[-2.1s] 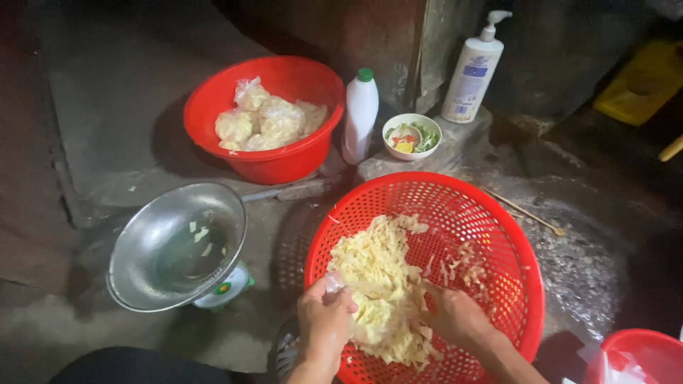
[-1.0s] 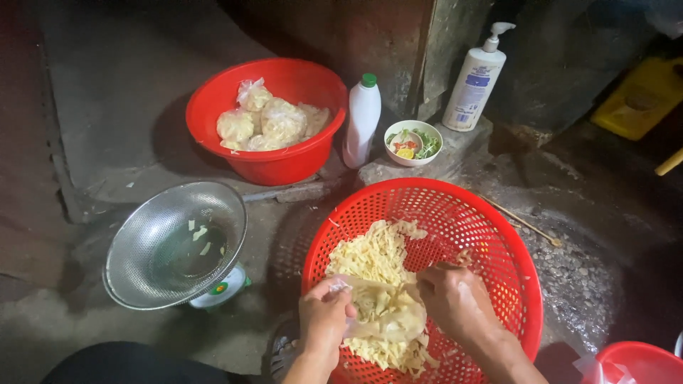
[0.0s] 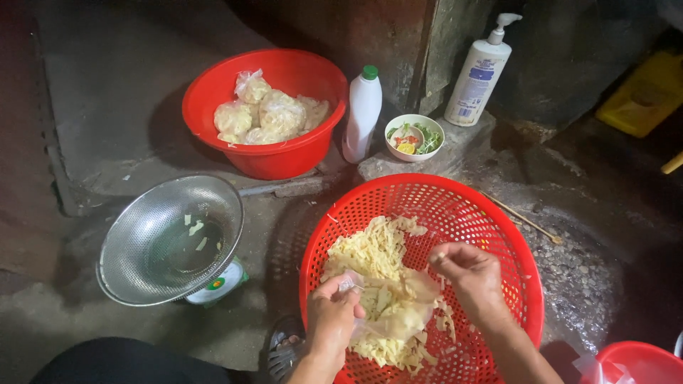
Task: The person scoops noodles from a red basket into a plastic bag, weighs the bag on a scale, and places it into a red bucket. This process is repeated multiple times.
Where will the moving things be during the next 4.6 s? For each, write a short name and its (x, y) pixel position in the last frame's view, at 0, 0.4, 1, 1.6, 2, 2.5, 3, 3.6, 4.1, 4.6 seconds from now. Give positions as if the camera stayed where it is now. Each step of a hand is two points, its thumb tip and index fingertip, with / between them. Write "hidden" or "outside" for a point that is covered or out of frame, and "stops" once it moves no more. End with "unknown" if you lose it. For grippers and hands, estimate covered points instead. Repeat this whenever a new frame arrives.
clear plastic bag of noodles: (395, 307) (388, 312) (384, 309) (374, 311) (380, 307) (375, 311) (389, 310) (406, 318) (418, 336) (424, 331)
left hand: (357, 290)/(357, 274) (357, 301)/(357, 277) (357, 288)/(356, 270) (352, 291)/(349, 272) (356, 293)/(350, 271) (352, 291)/(353, 272) (356, 289)/(357, 272) (370, 299)/(362, 277) (404, 308)/(412, 302) (397, 320)/(412, 319)
right hand: (436, 260)/(435, 256) (413, 282)/(419, 291) (392, 315)/(392, 303) (385, 302)/(371, 293) (388, 316)/(388, 328) (381, 290)/(372, 288) (423, 302)/(428, 301) (446, 295)/(430, 313) (439, 313)/(426, 318) (456, 304)/(434, 306)

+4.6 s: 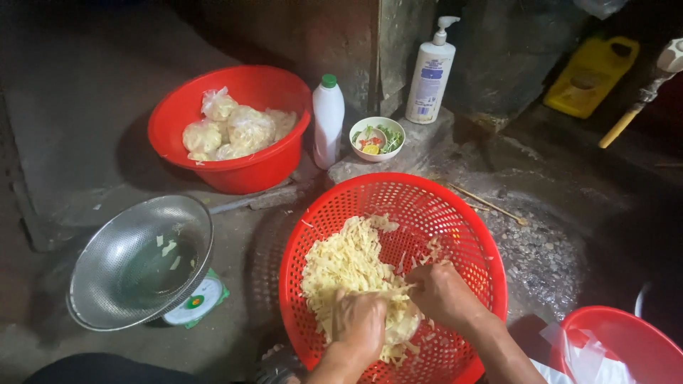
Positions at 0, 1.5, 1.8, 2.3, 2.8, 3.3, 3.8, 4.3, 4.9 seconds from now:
clear plastic bag of noodles: (397, 320) (392, 313) (391, 314) (388, 313) (386, 317) (391, 315) (387, 314) (383, 315) (389, 312)
left hand: (371, 313)/(386, 311) (394, 292)/(395, 284) (388, 289)/(394, 286) (372, 285)/(375, 284) (373, 295)/(370, 297) (387, 310)/(402, 292) (378, 307)/(380, 278) (383, 298)/(378, 280) (379, 297)/(374, 278)
right hand: (423, 290)/(404, 295) (436, 287)/(434, 298) (402, 297)/(407, 301) (457, 276)/(446, 288) (400, 320)/(396, 316) (418, 299)/(407, 301) (420, 307)/(407, 306) (408, 316)/(404, 323) (433, 265)/(426, 263)

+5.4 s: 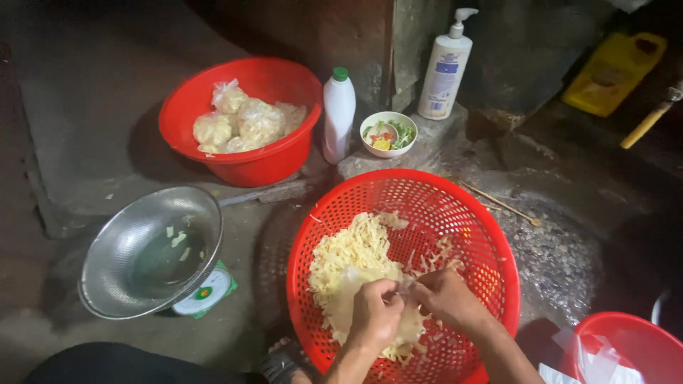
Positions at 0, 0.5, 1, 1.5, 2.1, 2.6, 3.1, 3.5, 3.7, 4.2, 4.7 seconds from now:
clear plastic bag of noodles: (393, 318) (382, 316) (387, 296) (378, 305) (399, 312) (404, 316) (402, 313) (398, 320) (392, 321) (387, 322) (201, 218)
left hand: (398, 300)/(407, 292) (349, 304)/(353, 305) (363, 274)/(354, 253) (330, 283)/(333, 282) (372, 288)/(384, 294) (384, 292)/(398, 306) (360, 335)/(360, 295) (384, 309)/(385, 289) (383, 304)/(387, 290) (377, 292)/(367, 315) (132, 167)/(138, 145)
right hand: (411, 285)/(412, 308) (401, 291)/(394, 299) (407, 277)/(403, 280) (417, 263)/(416, 285) (419, 274)/(411, 284) (416, 270)/(409, 281) (420, 270)/(412, 277) (394, 312)/(388, 294) (386, 307)/(384, 297) (388, 293)/(386, 309) (427, 268)/(422, 259)

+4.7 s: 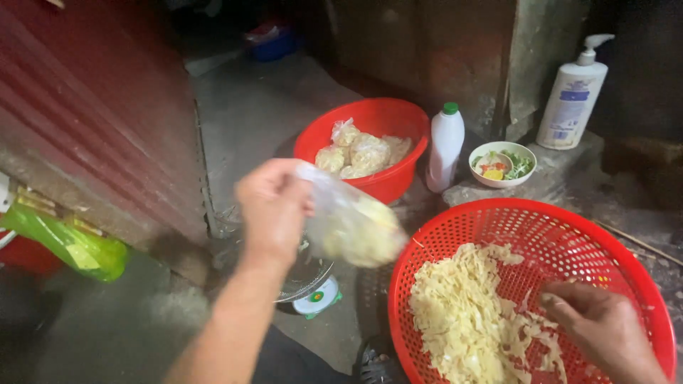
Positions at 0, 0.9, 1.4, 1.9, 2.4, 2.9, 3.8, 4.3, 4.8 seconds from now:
clear plastic bag of noodles: (354, 224) (294, 252) (302, 250) stops
small handful of pale noodles: hidden hidden hidden hidden hidden hidden hidden (294, 246) (282, 230)
left hand: (307, 186)/(313, 171) (257, 226)/(256, 217) (259, 228)/(251, 229) (257, 231)/(248, 230) (255, 232)/(247, 231) (281, 231)/(287, 224) (283, 244)/(308, 228) (298, 247)/(301, 232) (277, 233)/(282, 223)
right hand: (547, 305)/(541, 296) (518, 355)/(515, 364) (520, 358)/(511, 352) (510, 355)/(508, 356) (512, 359)/(505, 365) (516, 364)/(512, 376) (504, 365)/(509, 380) (484, 350)/outside (503, 367)/(522, 376)

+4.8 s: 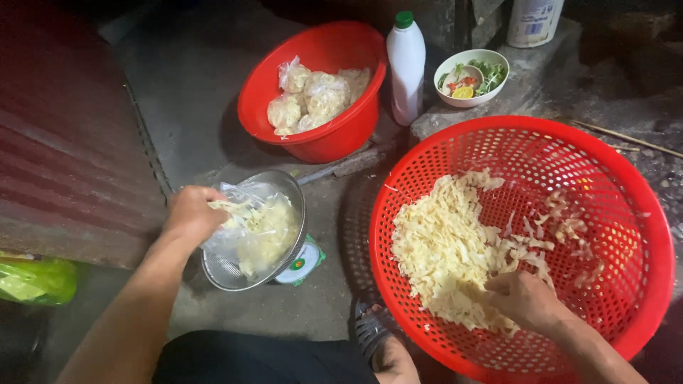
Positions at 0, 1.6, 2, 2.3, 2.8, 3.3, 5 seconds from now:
clear plastic bag of noodles: (258, 233) (258, 233) (258, 233) (257, 232) (227, 214) (429, 278) (494, 259)
left hand: (224, 215)/(228, 202) (414, 232)/(436, 240) (348, 208)/(360, 201) (211, 220)/(218, 185) (174, 179)/(182, 172) (394, 239)/(408, 227) (497, 253)/(504, 263)
right hand: (491, 296)/(510, 302) (508, 302)/(500, 310) (524, 273)/(511, 277) (500, 271)/(514, 280) (503, 264)/(514, 280) (475, 251)/(466, 197) unknown

